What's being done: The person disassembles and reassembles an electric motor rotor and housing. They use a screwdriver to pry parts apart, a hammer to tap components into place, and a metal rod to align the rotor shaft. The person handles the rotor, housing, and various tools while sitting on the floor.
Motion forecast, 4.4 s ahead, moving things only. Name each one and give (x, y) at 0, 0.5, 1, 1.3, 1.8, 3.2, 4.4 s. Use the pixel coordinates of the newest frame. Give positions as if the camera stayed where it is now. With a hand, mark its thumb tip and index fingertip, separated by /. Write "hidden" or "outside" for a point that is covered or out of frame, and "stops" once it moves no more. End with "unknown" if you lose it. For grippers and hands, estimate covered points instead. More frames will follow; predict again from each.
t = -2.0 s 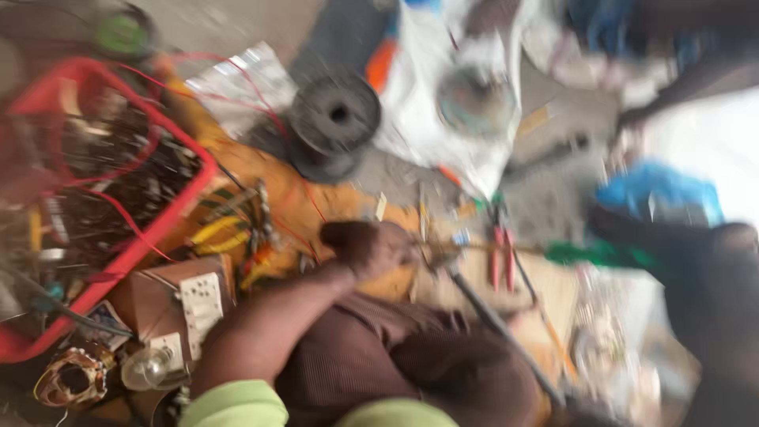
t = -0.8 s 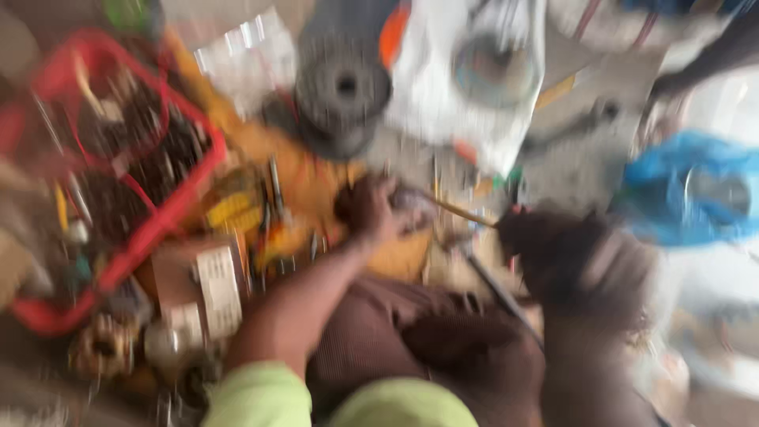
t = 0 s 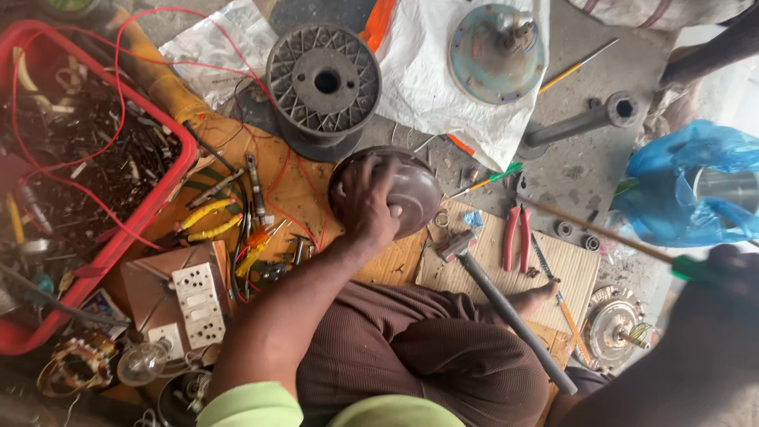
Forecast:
long green-handled screwdriver: (634, 246) (528, 267) (484, 302) (470, 299) stops
brown motor housing bottom cover: (389, 192) (383, 272) (241, 236) (233, 214) (267, 226) stops
brown motor housing top cover: hidden (337, 244) (337, 244) (337, 244) (355, 268) (354, 229) (362, 282)
copper-coloured rotor ring: hidden (335, 256) (335, 256) (335, 256) (349, 281) (233, 274) (268, 231)
copper-wound stator with shaft: hidden (336, 258) (336, 258) (336, 258) (356, 283) (355, 239) (379, 258)
left hand: (399, 214)/(393, 162) (377, 292)/(378, 275) (249, 271)/(235, 253) (263, 255)/(256, 237) (348, 233)/(332, 243) (199, 293)/(193, 290) (358, 256)/(339, 248)
right hand: outside/(745, 298) (598, 291)/(585, 284) (527, 338)/(522, 334) (521, 312)/(522, 306) (415, 229)/(386, 247) (349, 303)/(335, 312) (387, 324)/(389, 300)

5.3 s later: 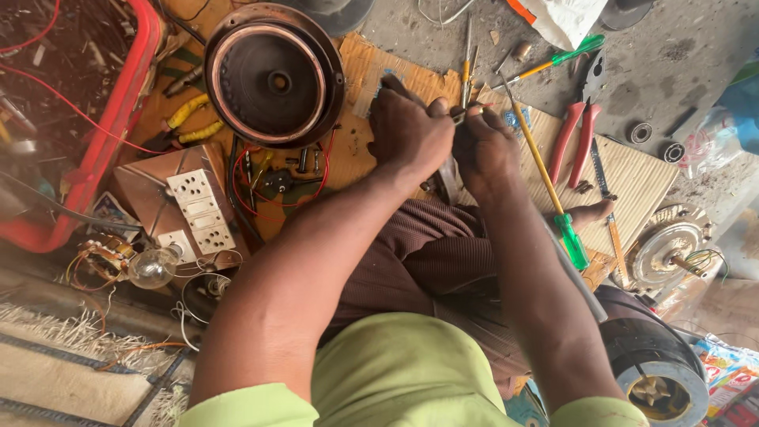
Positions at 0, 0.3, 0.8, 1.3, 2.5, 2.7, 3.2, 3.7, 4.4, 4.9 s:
brown motor housing top cover: (417, 133) (420, 137) (425, 130) (428, 131) (390, 146) (388, 146) (385, 148) (384, 150) (375, 154) (375, 154)
copper-wound stator with shaft: (454, 117) (455, 124) (460, 116) (460, 111) (434, 134) (432, 138) (430, 147) (430, 148) (422, 149) (422, 153)
left hand: (440, 100)/(396, 99) (439, 99)/(397, 88) (444, 84)/(394, 75) (438, 81)/(404, 71) (398, 111)/(366, 90) (394, 115)/(370, 99) (393, 120)/(376, 99) (393, 121)/(378, 96) (381, 123)/(368, 97) (381, 125)/(370, 100)
right hand: (468, 96)/(468, 89) (465, 99)/(467, 93) (478, 95)/(457, 100) (526, 301)/(528, 268) (471, 142)/(479, 105) (469, 147)/(468, 130) (462, 151)/(462, 142) (466, 148)/(460, 137) (451, 145)/(445, 136) (454, 157)/(446, 150)

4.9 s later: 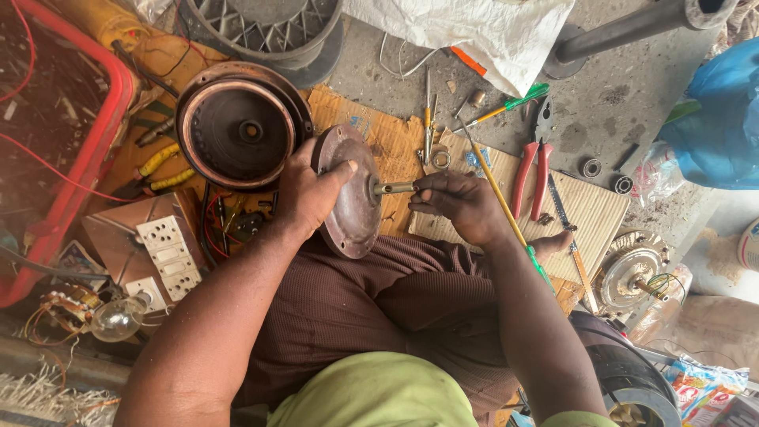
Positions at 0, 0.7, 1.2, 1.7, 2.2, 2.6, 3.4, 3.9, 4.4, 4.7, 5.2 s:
hammer with dark handle: (510, 259) (510, 259) (510, 259) (510, 259) (510, 259) (518, 266) (502, 264) (475, 264) (464, 247) (478, 254) (505, 241)
brown motor housing top cover: (349, 191) (345, 193) (330, 168) (325, 170) (335, 177) (347, 174) (357, 179) (358, 179) (360, 179) (357, 178) (364, 176)
copper-wound stator with shaft: (394, 189) (391, 190) (362, 178) (353, 173) (380, 177) (384, 176) (397, 167) (399, 163) (401, 164) (397, 163) (404, 160)
left hand: (353, 165)/(342, 141) (352, 166)/(342, 142) (367, 142)/(363, 128) (357, 130)/(353, 122) (340, 151)/(324, 125) (352, 145)/(341, 126) (349, 139)/(343, 125) (346, 140)/(341, 123) (346, 140)/(344, 128) (344, 138)/(342, 123) (356, 134)/(356, 127)
right hand: (425, 192)/(417, 185) (409, 186)/(414, 171) (389, 168)/(388, 157) (383, 164)/(383, 166) (396, 190)/(397, 181) (448, 183)/(445, 185) (492, 187)/(483, 178) (468, 168)/(456, 159) (482, 162)/(463, 173) (489, 156)/(476, 152) (534, 149)/(517, 146)

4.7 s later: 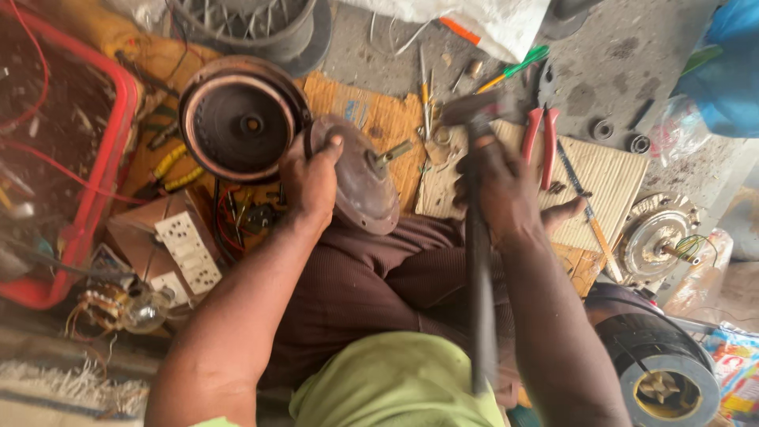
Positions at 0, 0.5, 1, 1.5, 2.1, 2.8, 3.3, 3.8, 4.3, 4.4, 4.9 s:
hammer with dark handle: (478, 237) (505, 223) (504, 228) (490, 223) (495, 238) (487, 233) (507, 235) (507, 238) (496, 243) (495, 236) (478, 270)
brown motor housing top cover: (353, 173) (361, 170) (366, 168) (370, 165) (369, 165) (375, 165) (377, 165) (371, 165) (376, 165) (371, 166) (408, 160)
copper-wound stator with shaft: (391, 154) (399, 150) (401, 149) (404, 148) (404, 150) (408, 149) (405, 147) (403, 148) (404, 151) (402, 150) (421, 130)
left hand: (336, 135)/(333, 120) (348, 130)/(348, 123) (354, 125)/(351, 120) (360, 119)/(357, 117) (362, 117)/(360, 113) (366, 117)/(361, 119) (366, 110)/(358, 111) (361, 111)/(366, 113) (364, 113)/(359, 114) (357, 112)/(358, 110) (387, 89)/(376, 106)
right hand: (480, 138)/(469, 135) (526, 126)/(510, 125) (512, 133)/(499, 134) (505, 134)/(495, 138) (483, 150)/(473, 146) (494, 145)/(482, 143) (494, 140)/(482, 141) (478, 150)/(467, 149) (468, 145)/(457, 142) (472, 139)/(458, 135) (433, 200)/(459, 158)

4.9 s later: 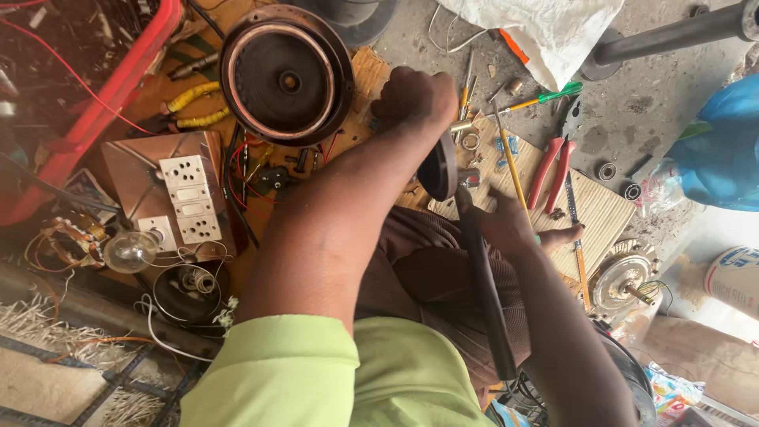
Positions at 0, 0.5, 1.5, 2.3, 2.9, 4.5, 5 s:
brown motor housing top cover: (436, 152) (467, 137) (444, 131) (472, 121) (452, 118) (459, 143) (459, 143)
copper-wound stator with shaft: (457, 126) (433, 160) (372, 149) (457, 176) (458, 177) (663, 348) (643, 345)
left hand: (437, 77)/(418, 92) (465, 54)/(435, 81) (362, 124)/(361, 103) (411, 208)/(413, 87) (440, 200)/(435, 136) unknown
right hand: (451, 196)/(483, 162) (456, 177)/(473, 134) (456, 164)/(473, 134) (481, 186)/(467, 145) (505, 201)/(491, 160) outside/(725, 331) (737, 374)/(711, 349)

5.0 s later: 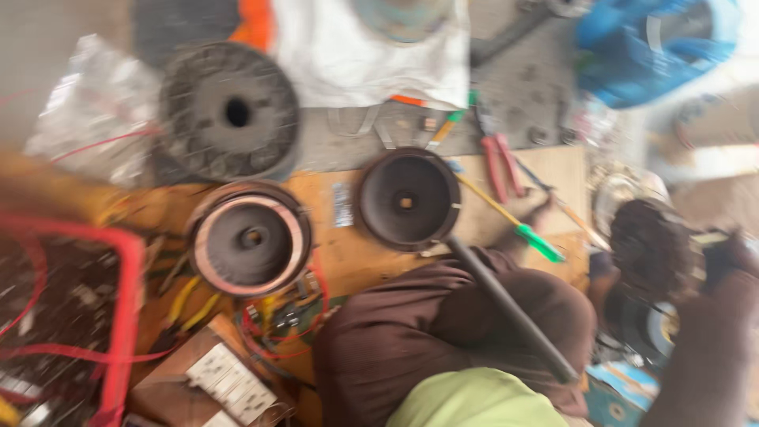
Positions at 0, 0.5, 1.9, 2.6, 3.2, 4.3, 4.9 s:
copper-wound stator with shaft: (655, 251) (608, 264) (621, 238) (576, 91) (581, 91) (558, 120) (563, 124)
right hand: (738, 232)/(706, 223) (684, 250)/(665, 246) (703, 224)/(681, 220) (626, 69)/(631, 75) (625, 70)/(631, 65) (625, 107)/(628, 119) (627, 118)/(625, 123)

